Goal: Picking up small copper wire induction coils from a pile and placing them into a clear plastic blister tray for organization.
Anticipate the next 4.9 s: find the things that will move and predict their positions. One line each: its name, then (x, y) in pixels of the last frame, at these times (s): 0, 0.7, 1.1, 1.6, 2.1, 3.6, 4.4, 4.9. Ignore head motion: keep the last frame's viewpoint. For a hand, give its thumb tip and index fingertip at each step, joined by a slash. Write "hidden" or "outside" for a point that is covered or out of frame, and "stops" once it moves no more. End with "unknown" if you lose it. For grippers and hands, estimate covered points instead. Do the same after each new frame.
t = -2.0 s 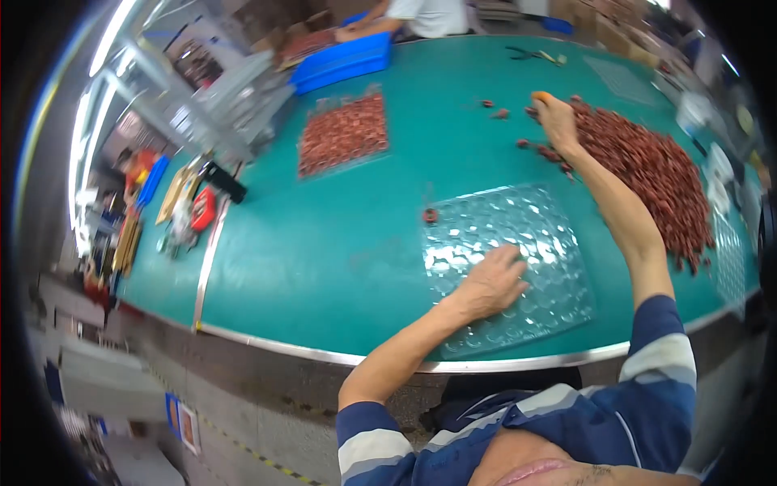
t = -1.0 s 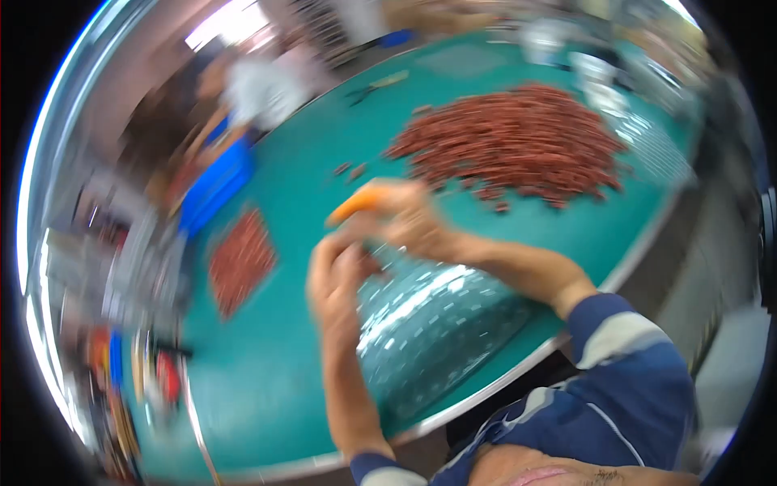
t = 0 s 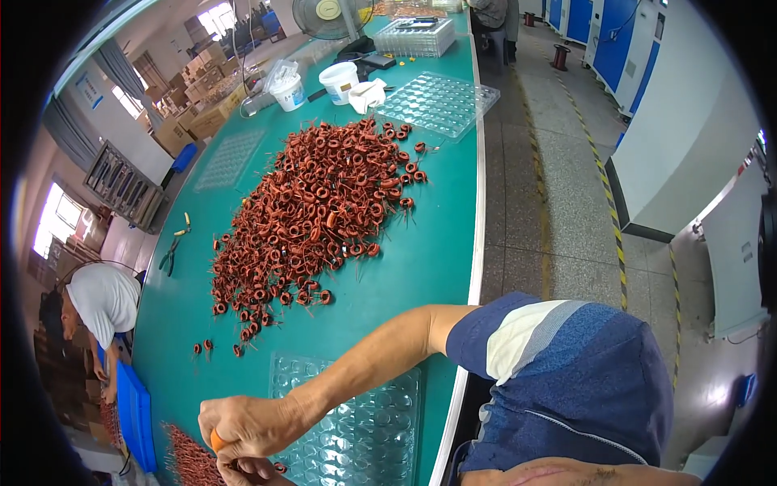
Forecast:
copper wire coil: (236, 464) (228, 474) (229, 475) (234, 475) (239, 475) (235, 448) (242, 471) (254, 462)
left hand: (217, 465)/(229, 452) (225, 472)/(215, 460) (234, 469)/(213, 460) (225, 482)/(208, 471) (240, 464)/(221, 457) (240, 457)/(231, 452) (242, 462)/(232, 466) (274, 461)/(247, 457)
right hand: (227, 460)/(235, 453) (216, 451)/(219, 444) (210, 447)/(218, 443) (222, 457)/(218, 446) (228, 453)/(231, 445) (213, 418)/(215, 415) (231, 459)/(246, 457) (231, 451)/(248, 443)

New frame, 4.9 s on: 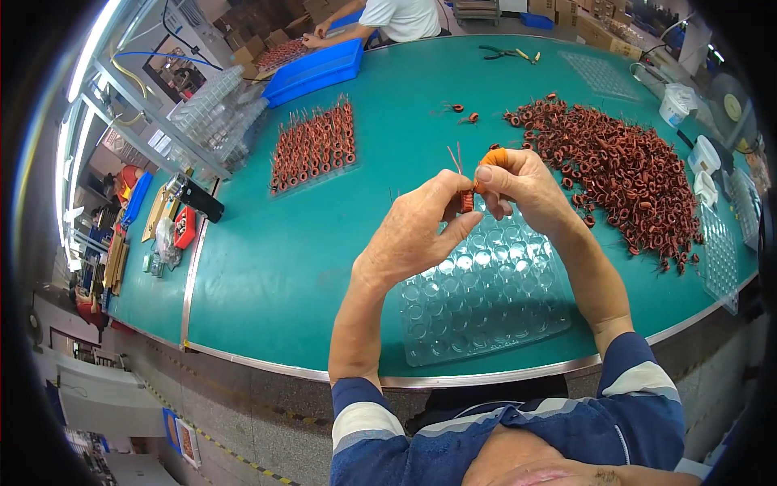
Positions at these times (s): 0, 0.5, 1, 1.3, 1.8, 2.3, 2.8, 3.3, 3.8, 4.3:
copper wire coil: (466, 199) (466, 193) (469, 192) (468, 192) (455, 186) (471, 171) (449, 166) (427, 162) hidden hidden
left hand: (478, 221)/(469, 190) (484, 207)/(467, 182) (489, 206)/(467, 184) (474, 203)/(470, 177) (459, 187)/(464, 170) (465, 178)/(471, 166) (477, 167)/(479, 169) (440, 163)/(437, 149) (448, 171)/(447, 165) (445, 172)/(448, 167)
right hand: (478, 172)/(482, 189) (482, 175)/(491, 185) (487, 178)/(495, 185) (498, 168)/(500, 187) (489, 170)/(471, 140) (482, 165)/(480, 147) (496, 155)/(494, 136) (489, 154)/(490, 128) (454, 169)/(468, 168) (453, 170)/(456, 170)

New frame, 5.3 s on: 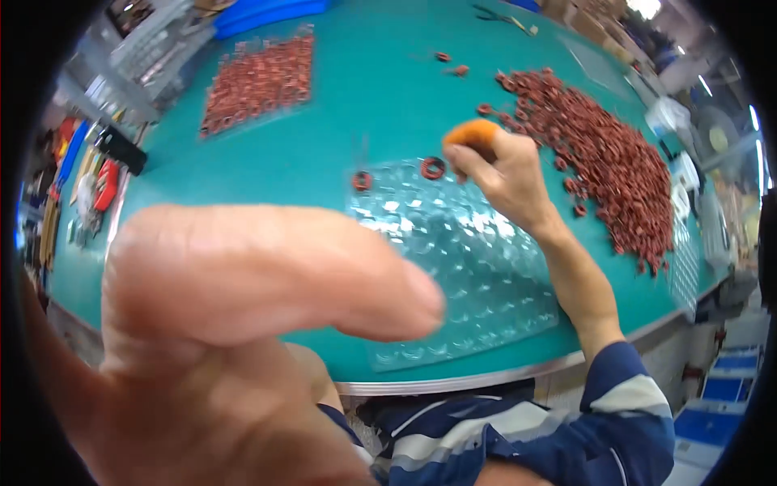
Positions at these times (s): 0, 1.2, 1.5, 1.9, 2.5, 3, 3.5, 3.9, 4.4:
copper wire coil: (433, 168) (358, 183) (365, 172) (365, 172) (365, 172) hidden hidden hidden hidden
copper wire coil: (484, 109) (484, 109) (484, 109) (480, 110) (471, 110) (460, 124) (445, 143) (442, 142) (438, 140)
left hand: (137, 403)/(46, 249) outside unknown
right hand: (445, 149)/(445, 144) (361, 163)/(361, 158) (373, 126)/(373, 106) (470, 113)/(463, 104) (476, 119)/(484, 77) (477, 121)/(489, 78) (488, 116)/(487, 97) (483, 160)/(498, 158) (497, 113)/(485, 111)

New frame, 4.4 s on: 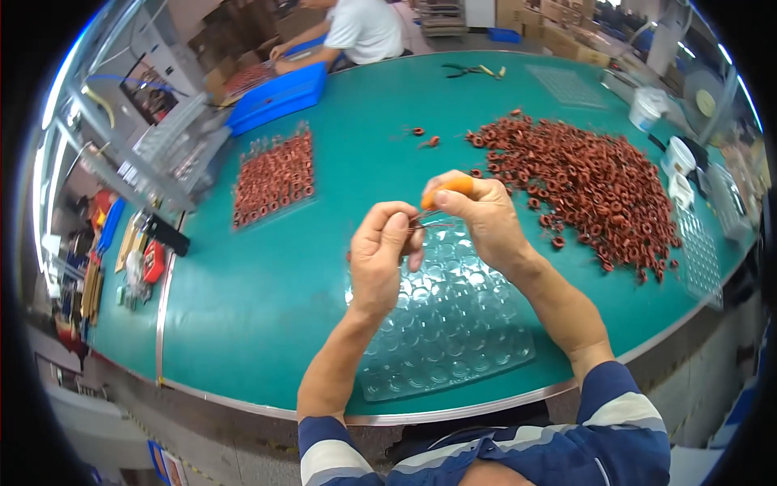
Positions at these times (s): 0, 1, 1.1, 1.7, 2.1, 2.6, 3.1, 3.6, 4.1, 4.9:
copper wire coil: (410, 224) (402, 216) (406, 218) (412, 227) (416, 233) (387, 216) (419, 223) hidden hidden (415, 221)
left hand: (401, 213)/(417, 212) (415, 221)/(410, 199) (418, 223)/(413, 200) (413, 220)/(420, 208) (430, 242)/(432, 216) (401, 213)/(400, 204) (422, 229)/(414, 213) (430, 260)/(423, 239) (429, 238)/(417, 221) (426, 223)/(418, 208)
right hand: (439, 197)/(431, 198) (444, 197)/(433, 214) (447, 194)/(436, 213) (439, 203)/(436, 208) (449, 211)/(449, 220) (448, 188)/(445, 198) (436, 209)/(432, 226) (436, 218)/(438, 230) (438, 216)/(442, 219) (445, 202)/(449, 189)

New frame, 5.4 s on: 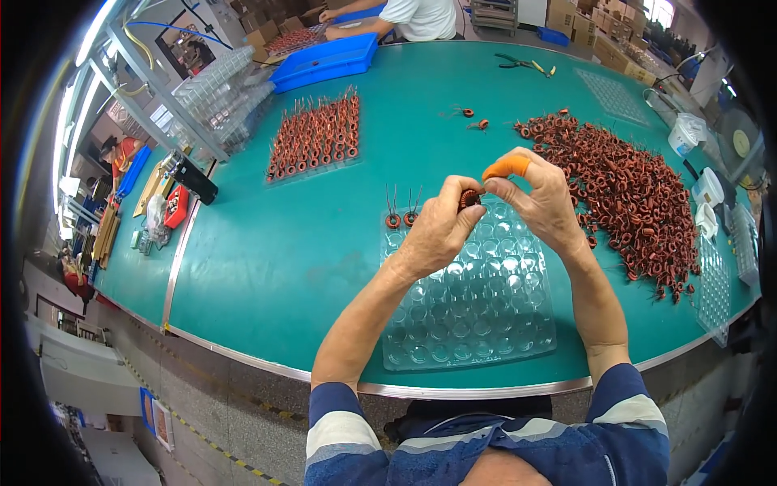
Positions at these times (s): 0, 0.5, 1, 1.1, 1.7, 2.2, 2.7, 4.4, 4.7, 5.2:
copper wire coil: (469, 199) (459, 192) (448, 185) (446, 183) (462, 200) (464, 196) (454, 188) (463, 196) (456, 186) (469, 194)
left hand: (484, 207)/(478, 192) (490, 207)/(486, 187) (469, 187)/(466, 173) (458, 190)/(456, 175) (475, 207)/(472, 189) (477, 202)/(476, 186) (471, 196)/(464, 171) (478, 197)/(476, 189) (473, 192)/(463, 178) (483, 199)/(470, 184)
right hand: (488, 189)/(493, 177) (501, 178)/(505, 178) (492, 188)/(496, 179) (478, 194)/(485, 182) (489, 217)/(490, 171) (491, 205)/(495, 184) (517, 171)/(534, 129) (516, 166)/(487, 163) (519, 159)/(524, 137) (491, 190)/(493, 184)

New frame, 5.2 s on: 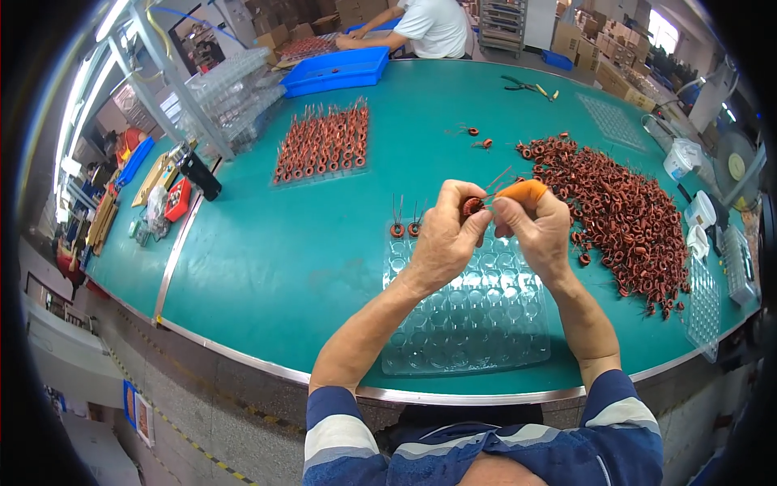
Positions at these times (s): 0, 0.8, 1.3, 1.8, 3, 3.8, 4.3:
copper wire coil: (474, 208) (435, 225) stops
copper wire coil: (487, 143) (487, 143) (487, 143) (486, 152) (475, 205) (470, 197) hidden
left hand: (488, 212)/(477, 196) (552, 360)/(548, 351) (542, 358)/(537, 353) (539, 359)/(536, 354) (468, 195)/(473, 196) (478, 206)/(462, 183) (502, 302)/(505, 272)
right hand: (498, 203)/(499, 198) (445, 211)/(444, 205) (488, 149)/(490, 134) (487, 153)/(486, 146) (481, 184)/(477, 182) (484, 189)/(479, 180) (495, 154)/(495, 136)

